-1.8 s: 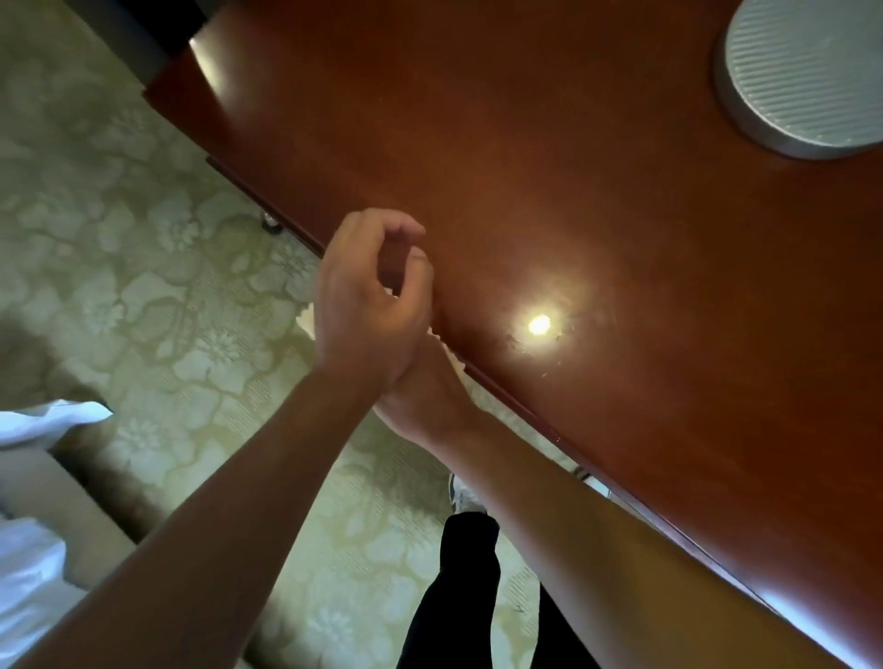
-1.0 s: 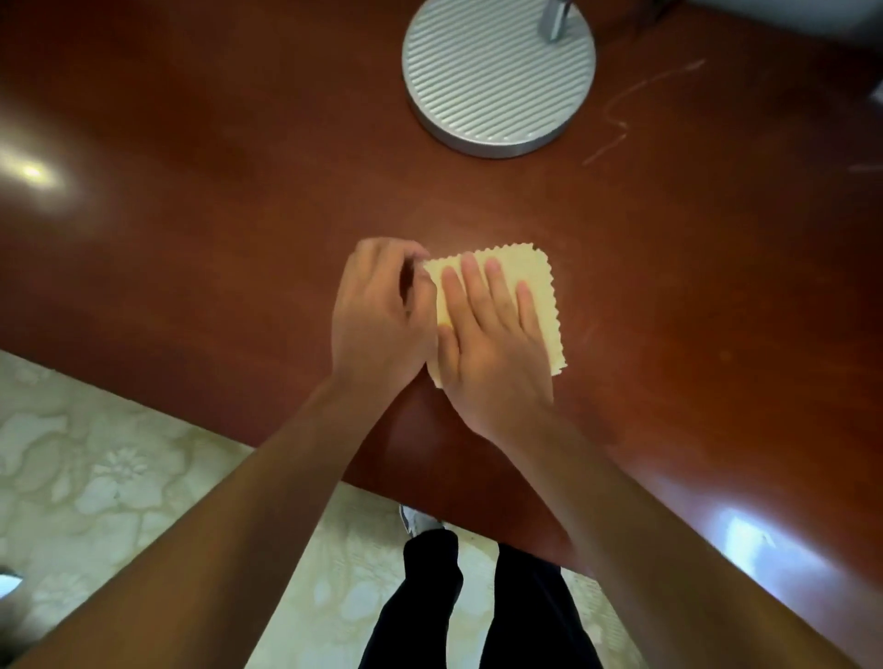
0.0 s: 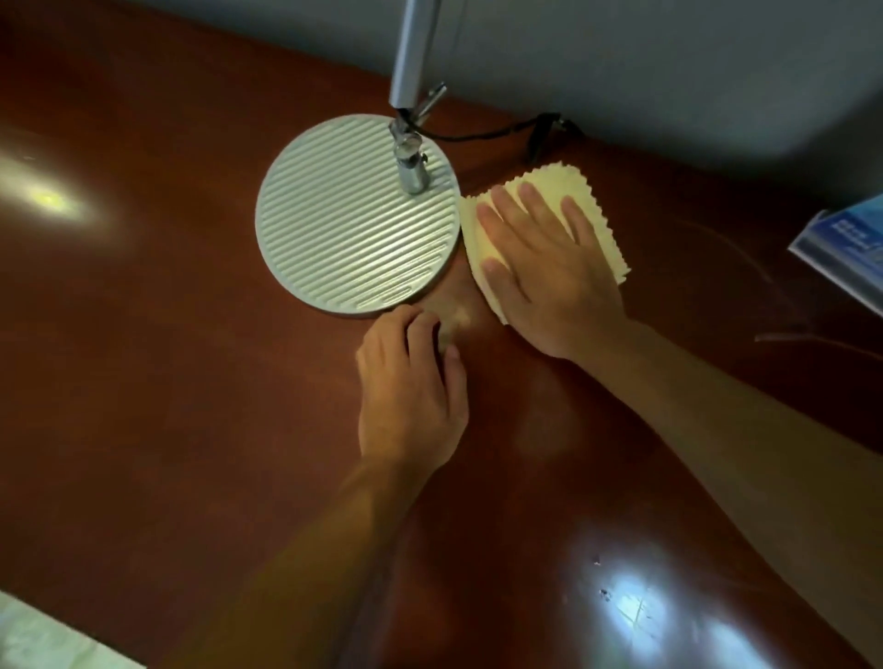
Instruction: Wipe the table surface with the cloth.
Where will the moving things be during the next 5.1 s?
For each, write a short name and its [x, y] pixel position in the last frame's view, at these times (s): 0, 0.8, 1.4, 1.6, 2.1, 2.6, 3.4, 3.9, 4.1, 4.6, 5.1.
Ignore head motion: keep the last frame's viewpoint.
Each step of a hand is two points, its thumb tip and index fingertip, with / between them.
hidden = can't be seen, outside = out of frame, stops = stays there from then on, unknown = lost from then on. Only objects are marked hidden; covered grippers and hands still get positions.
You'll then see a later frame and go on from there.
yellow cloth with zigzag edges: [545, 241] [534, 313] [650, 233] [629, 245] [626, 288] [588, 259] [648, 229] [629, 227] [667, 319] [631, 267] [684, 373]
left hand: [446, 346]/[432, 321] [446, 345]/[432, 319] [454, 353]/[452, 325] [550, 344]/[548, 319] [552, 334]/[547, 316] [540, 334]/[543, 324] [553, 340]/[537, 317] stops
right hand: [492, 256]/[489, 204] [479, 340]/[480, 278] [593, 233]/[612, 174] [572, 253]/[579, 191] [573, 300]/[579, 240] [545, 269]/[532, 217] [592, 236]/[581, 196] [576, 235]/[573, 189] [612, 327]/[609, 279] [586, 275]/[573, 223] [623, 374]/[627, 315]

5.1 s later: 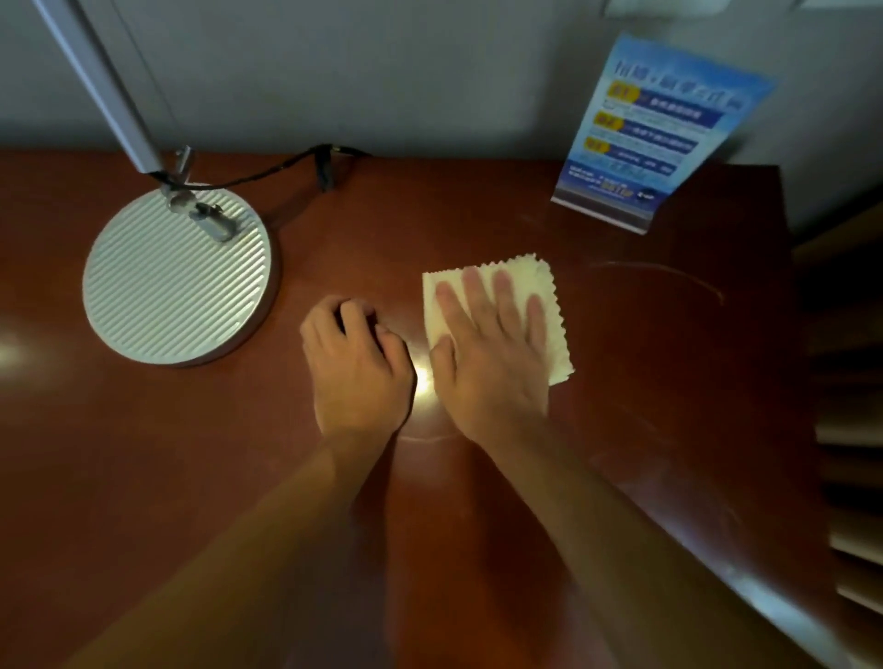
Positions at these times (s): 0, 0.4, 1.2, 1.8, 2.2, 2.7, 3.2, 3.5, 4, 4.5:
yellow cloth with zigzag edges: [497, 324] [596, 313] [584, 300] [544, 251] [645, 279] [690, 327] [631, 376] [607, 328] [571, 328] [566, 386]
left hand: [376, 329]/[366, 317] [382, 332]/[373, 315] [485, 339]/[472, 312] [486, 337]/[473, 315] [482, 338]/[472, 314] [486, 342]/[483, 317] [487, 348]/[487, 322] [474, 361]/[485, 324] [383, 486]/[387, 444] [376, 500]/[376, 467]
right hand: [442, 339]/[441, 290] [543, 316]/[551, 267] [528, 313]/[529, 268] [491, 260]/[495, 214] [592, 290]/[589, 245] [632, 328]/[638, 276] [580, 398]/[570, 342] [552, 340]/[548, 291] [517, 331]/[517, 278] [513, 391]/[503, 339]

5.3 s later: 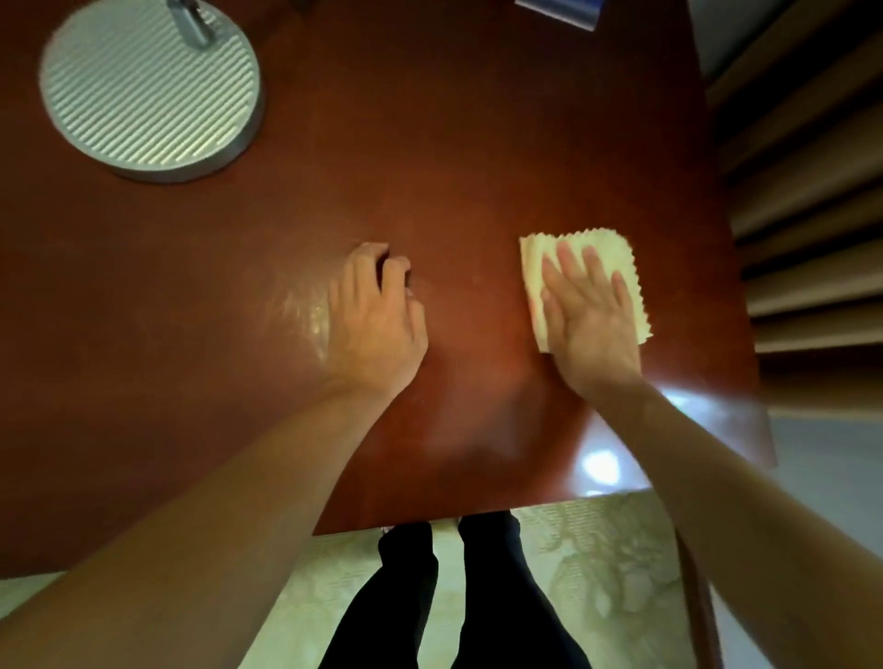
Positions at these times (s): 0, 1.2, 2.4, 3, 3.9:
yellow cloth with zigzag edges: [584, 290] [674, 302] [681, 308] [685, 336] [664, 317]
left hand: [401, 296]/[399, 273] [493, 302]/[490, 278] stops
right hand: [547, 295]/[539, 264] [633, 301]/[628, 270] [646, 310]/[640, 283] [650, 327]/[645, 299] [625, 314]/[621, 285]

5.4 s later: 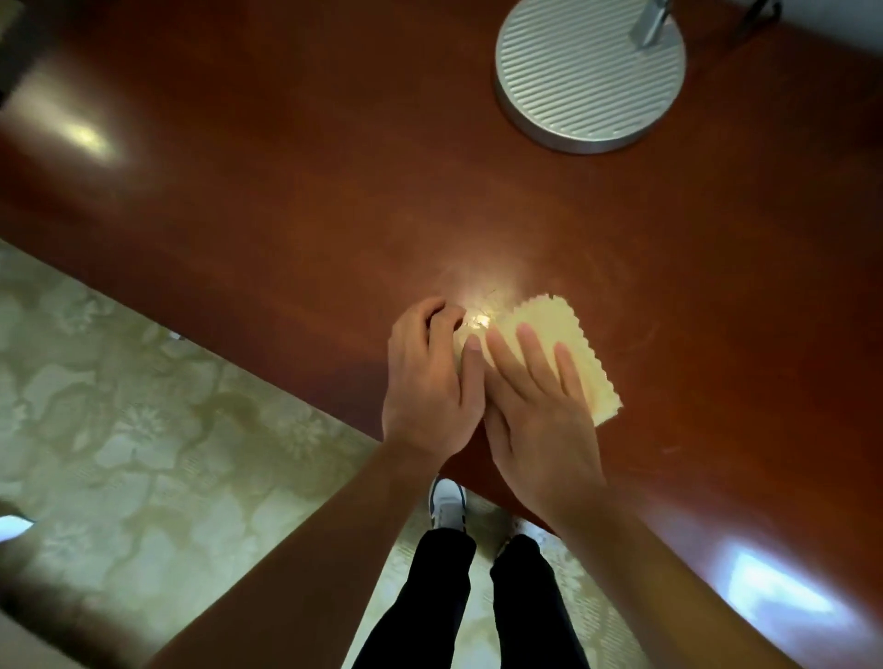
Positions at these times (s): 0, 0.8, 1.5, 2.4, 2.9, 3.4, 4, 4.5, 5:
yellow cloth with zigzag edges: [542, 366] [449, 295] [489, 322] [332, 241] [373, 265] [246, 203] [127, 207] [225, 184] [229, 173]
left hand: [465, 335]/[456, 316] [337, 324]/[314, 299] [315, 309]/[293, 292] [300, 320]/[276, 293] [297, 317]/[280, 295] [318, 335]/[298, 303] [33, 259]/[51, 235] [130, 222]/[112, 177] [174, 222]/[129, 172]
right hand: [489, 394]/[478, 348] [409, 325]/[396, 290] [454, 363]/[436, 327] [296, 287]/[278, 259] [344, 310]/[327, 287] [216, 232]/[195, 209] [91, 236]/[100, 216] [190, 211]/[205, 194] [181, 202]/[210, 176]

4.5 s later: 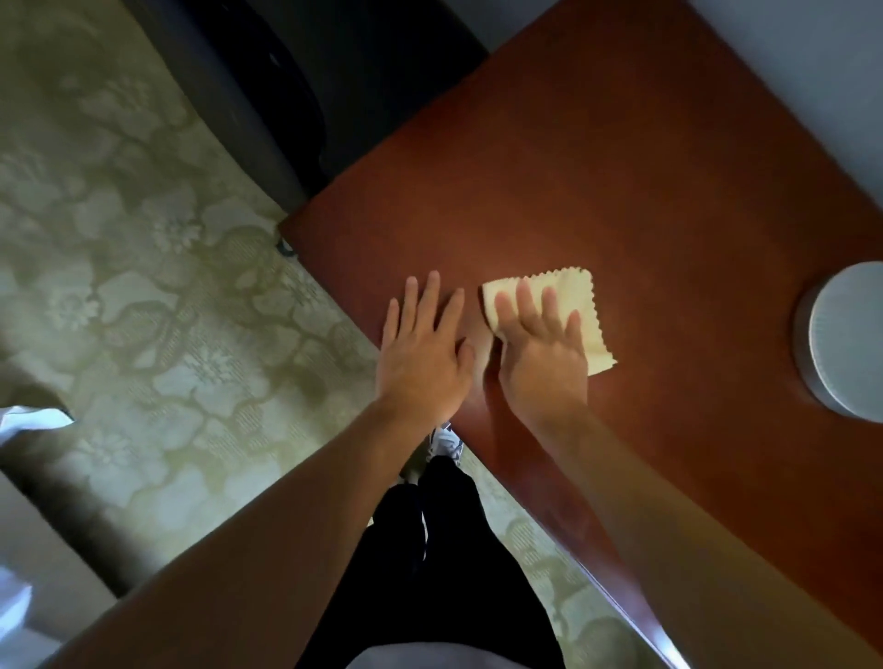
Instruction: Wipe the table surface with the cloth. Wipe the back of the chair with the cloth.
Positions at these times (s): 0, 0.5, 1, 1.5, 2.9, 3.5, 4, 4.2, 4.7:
yellow cloth with zigzag edges: [549, 323] [565, 322] [565, 353] [360, 315] outside outside outside outside outside
left hand: [467, 333]/[457, 280] [500, 344]/[466, 275] [462, 333]/[454, 289] [250, 260]/[275, 237] outside outside outside outside outside
right hand: [516, 340]/[509, 307] [523, 339]/[527, 300] [546, 374]/[523, 333] [387, 269]/[335, 248] outside outside outside outside outside

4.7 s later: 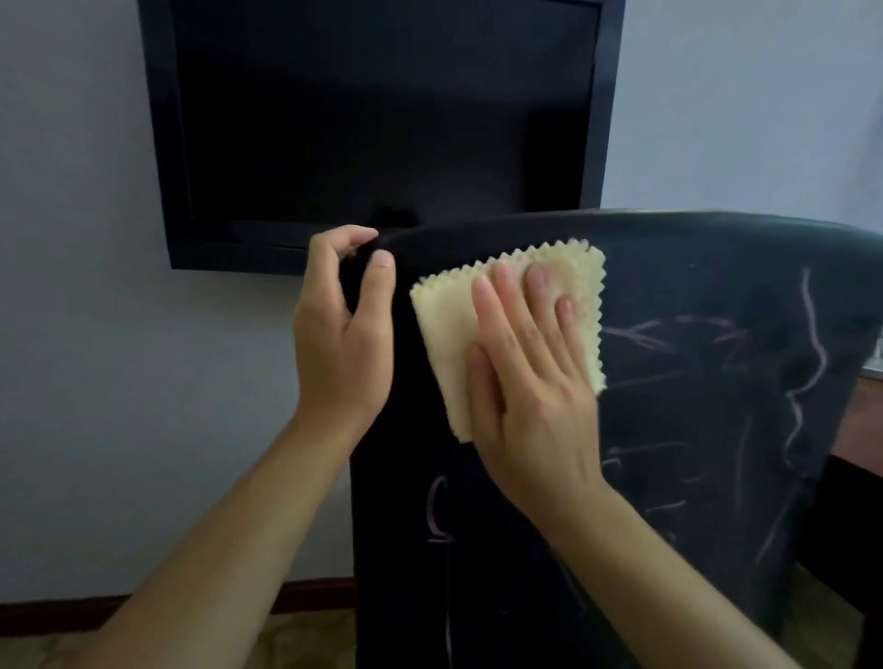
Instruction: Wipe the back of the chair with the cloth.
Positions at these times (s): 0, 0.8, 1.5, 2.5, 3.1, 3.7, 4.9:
yellow cloth with zigzag edges: [508, 335] [506, 360] [505, 355] [454, 335] [436, 375] [560, 372] [393, 303]
left hand: [380, 252]/[377, 235] [396, 287]/[373, 273] [395, 285]/[369, 273] [392, 288]/[364, 273] [404, 289]/[373, 275] [445, 287]/[411, 274] [356, 293]/[352, 283]
right hand: [490, 339]/[494, 279] [477, 361]/[463, 362] [482, 319]/[490, 311] [487, 277]/[480, 306] [452, 329]/[450, 359] [598, 318]/[586, 337] [409, 253]/[404, 265]

